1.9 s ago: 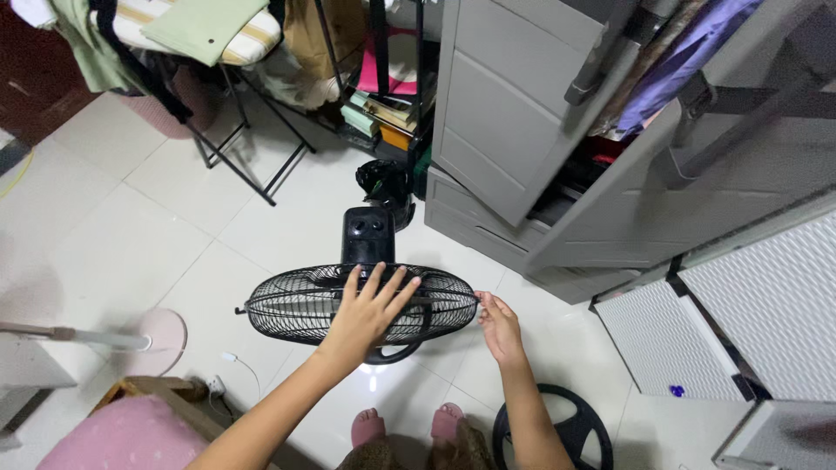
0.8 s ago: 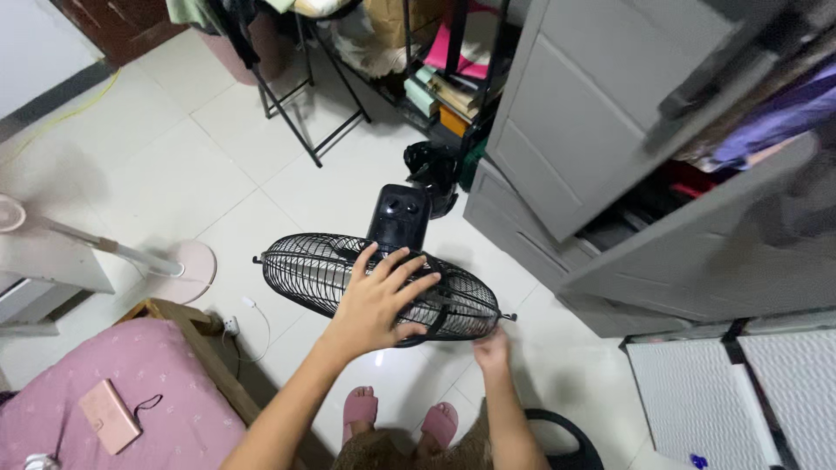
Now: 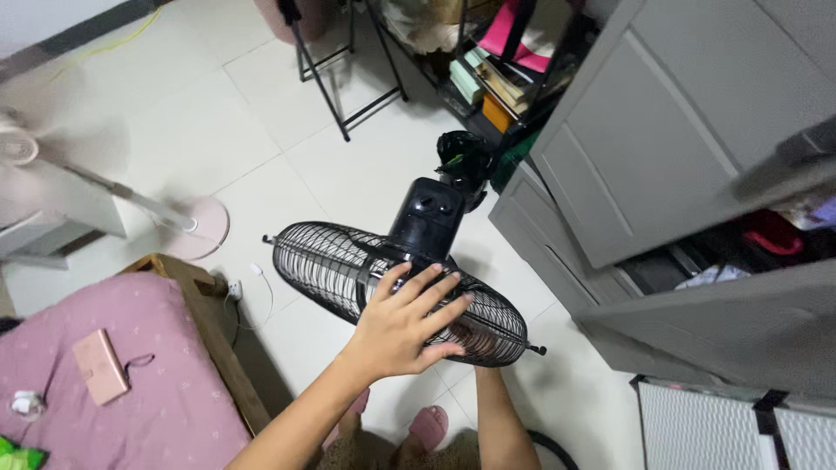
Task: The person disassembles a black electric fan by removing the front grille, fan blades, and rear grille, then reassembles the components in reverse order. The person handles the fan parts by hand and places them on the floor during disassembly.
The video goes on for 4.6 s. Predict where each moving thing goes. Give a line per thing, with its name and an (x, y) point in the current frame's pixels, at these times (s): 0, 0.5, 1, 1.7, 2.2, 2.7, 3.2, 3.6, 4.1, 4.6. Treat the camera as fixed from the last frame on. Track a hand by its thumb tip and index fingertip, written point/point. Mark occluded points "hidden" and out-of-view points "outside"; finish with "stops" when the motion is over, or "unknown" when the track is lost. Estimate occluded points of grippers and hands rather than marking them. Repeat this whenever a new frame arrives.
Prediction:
black wire front fan grille: (392, 313) (392, 315) (388, 276) (384, 250) (390, 255) (356, 239) (341, 225) (418, 238) (420, 240) (428, 249)
left hand: (465, 349)/(467, 296) (459, 349)/(458, 297) (414, 241)/(403, 203) (397, 163)/(393, 139) (399, 172)/(392, 146) (386, 160)/(387, 124) (348, 280)/(358, 277) (356, 280)/(373, 274) (343, 273)/(356, 280) (303, 259)/(320, 251)
right hand: (476, 297)/(464, 297) (472, 305)/(461, 303) (487, 323)/(476, 314) (487, 349)/(483, 331) (484, 350)/(483, 335) (385, 215)/(413, 184) (310, 169)/(353, 124) (352, 172)/(390, 127) (344, 183)/(389, 131) (552, 269)/(578, 256)

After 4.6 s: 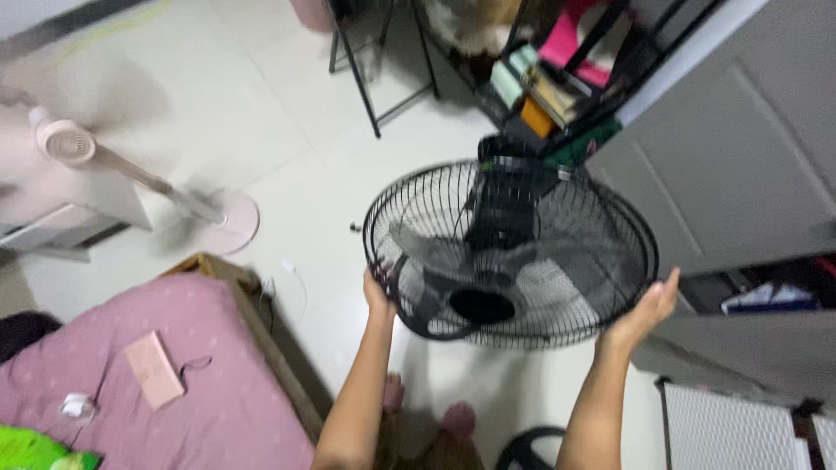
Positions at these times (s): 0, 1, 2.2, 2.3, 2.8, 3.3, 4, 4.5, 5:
black wire front fan grille: (506, 261) (362, 211) (480, 381) (484, 371) (475, 297) (471, 292) (471, 305) stops
translucent gray fan blade: (490, 265) (490, 265) (490, 265) (490, 265) (490, 265) (490, 265) (490, 265) (360, 211) (361, 212)
left hand: (365, 266)/(380, 257) (240, 266)/(258, 258) (399, 317)/(407, 319) (399, 306)/(406, 314) (414, 297)/(417, 283) (414, 279)/(427, 284) (382, 295)/(390, 282) (319, 224)/(326, 195) (324, 227)/(336, 206)
right hand: (651, 288)/(669, 275) (489, 189)/(485, 188) (574, 413)/(558, 400) (562, 406)/(546, 398) (528, 321)/(526, 318) (525, 305)/(512, 305) (454, 272)/(431, 262) (351, 229)/(357, 244) (349, 221)/(353, 239)

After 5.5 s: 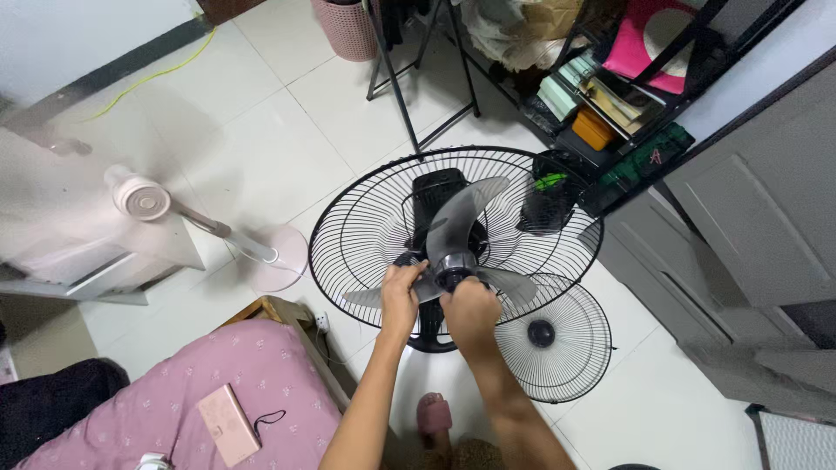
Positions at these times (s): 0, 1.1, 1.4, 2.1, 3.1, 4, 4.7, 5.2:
left hand: (409, 283)/(425, 261) (420, 283)/(423, 275) (422, 284)/(427, 276) (410, 275)/(459, 295) (419, 275)/(471, 290) (422, 275)/(466, 289) stops
right hand: (444, 292)/(465, 292) (484, 322)/(485, 305) (471, 324)/(453, 289) (490, 311)/(486, 294) (496, 307)/(487, 290) (474, 309)/(472, 275) (486, 298)/(493, 278) (448, 291)/(466, 290)

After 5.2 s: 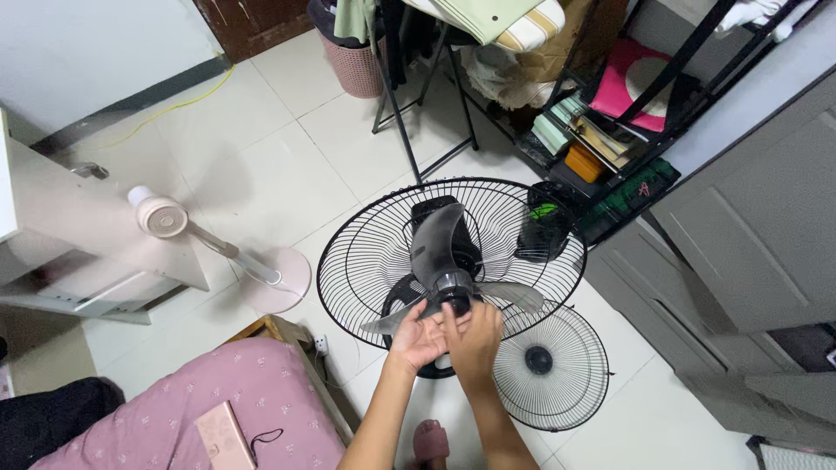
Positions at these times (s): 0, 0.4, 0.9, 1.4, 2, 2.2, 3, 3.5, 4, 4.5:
black round blade cap: (456, 303) (456, 301) (456, 303) (454, 302) (459, 303) (458, 299) (487, 328) (542, 382) (535, 363) (537, 349)
left hand: (424, 300)/(461, 308) (423, 298)/(461, 307) (431, 299)/(462, 307) (432, 300)/(452, 307) (434, 296)/(459, 306) (435, 294)/(466, 304) (460, 321)/(473, 308) (501, 368)/(508, 363) (489, 354)/(501, 355) (486, 348)/(499, 342)
right hand: (447, 307)/(464, 307) (474, 311)/(478, 294) (485, 313)/(492, 301) (449, 309)/(461, 288) (481, 313)/(489, 289) (464, 329)/(465, 298) (496, 336)/(501, 313) (553, 385)/(550, 374) (539, 360)/(541, 355) (550, 344)/(531, 341)

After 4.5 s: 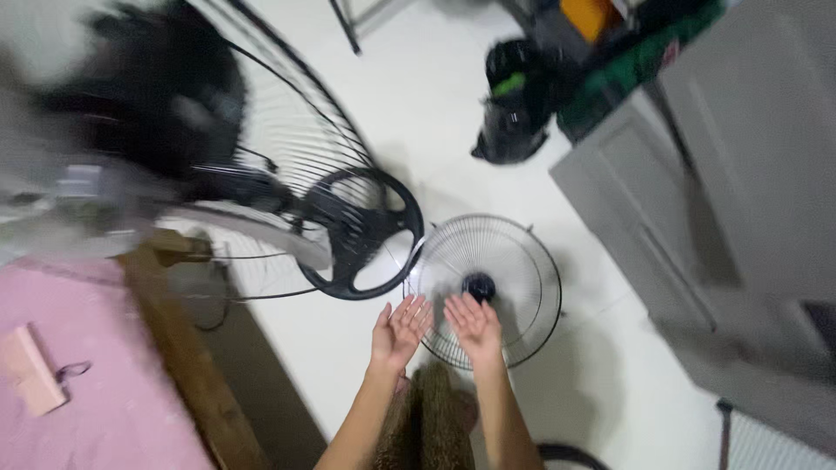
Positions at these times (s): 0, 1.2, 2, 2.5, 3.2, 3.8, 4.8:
translucent gray fan blade: (91, 209) (245, 216) (331, 328) (466, 396) (471, 281) (469, 293) (469, 293)
left hand: (389, 305)/(412, 297) (113, 228)/(102, 192) (214, 229)/(187, 166) (408, 468)/(427, 424) (449, 311)/(449, 305) (434, 279)/(442, 274) (88, 262)/(86, 244)
right hand: (484, 303)/(463, 295) (121, 240)/(175, 184) (253, 343)/(326, 309) (441, 409)/(489, 362) (518, 308)/(498, 303) (529, 304)/(497, 292) (253, 244)/(261, 223)

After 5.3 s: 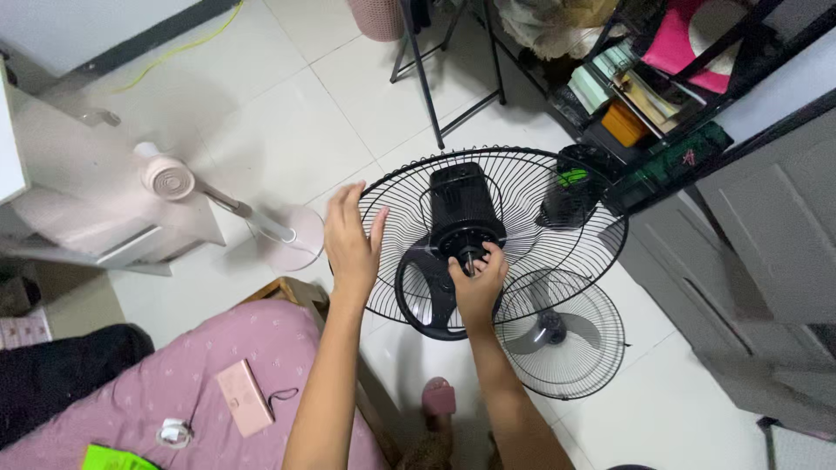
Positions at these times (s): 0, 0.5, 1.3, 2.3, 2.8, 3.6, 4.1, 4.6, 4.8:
black rear grille lock ring: (468, 245) (479, 239) (481, 239) (487, 248) (486, 245) (480, 240) (473, 218) (475, 211) (482, 229)
left hand: (384, 208)/(356, 181) (452, 251)/(455, 224) (464, 251)/(462, 244) (472, 253)/(469, 250) (472, 250)/(466, 247) (470, 254)/(465, 231) (468, 241)/(463, 222) (459, 245)/(455, 229) (399, 227)/(382, 224)
right hand: (451, 259)/(485, 241) (460, 263)/(490, 236) (473, 252)/(501, 234) (484, 254)/(503, 246) (485, 253)/(503, 244) (479, 258)/(478, 231) (493, 238)/(473, 219) (495, 236)/(469, 228) (482, 251)/(503, 223)

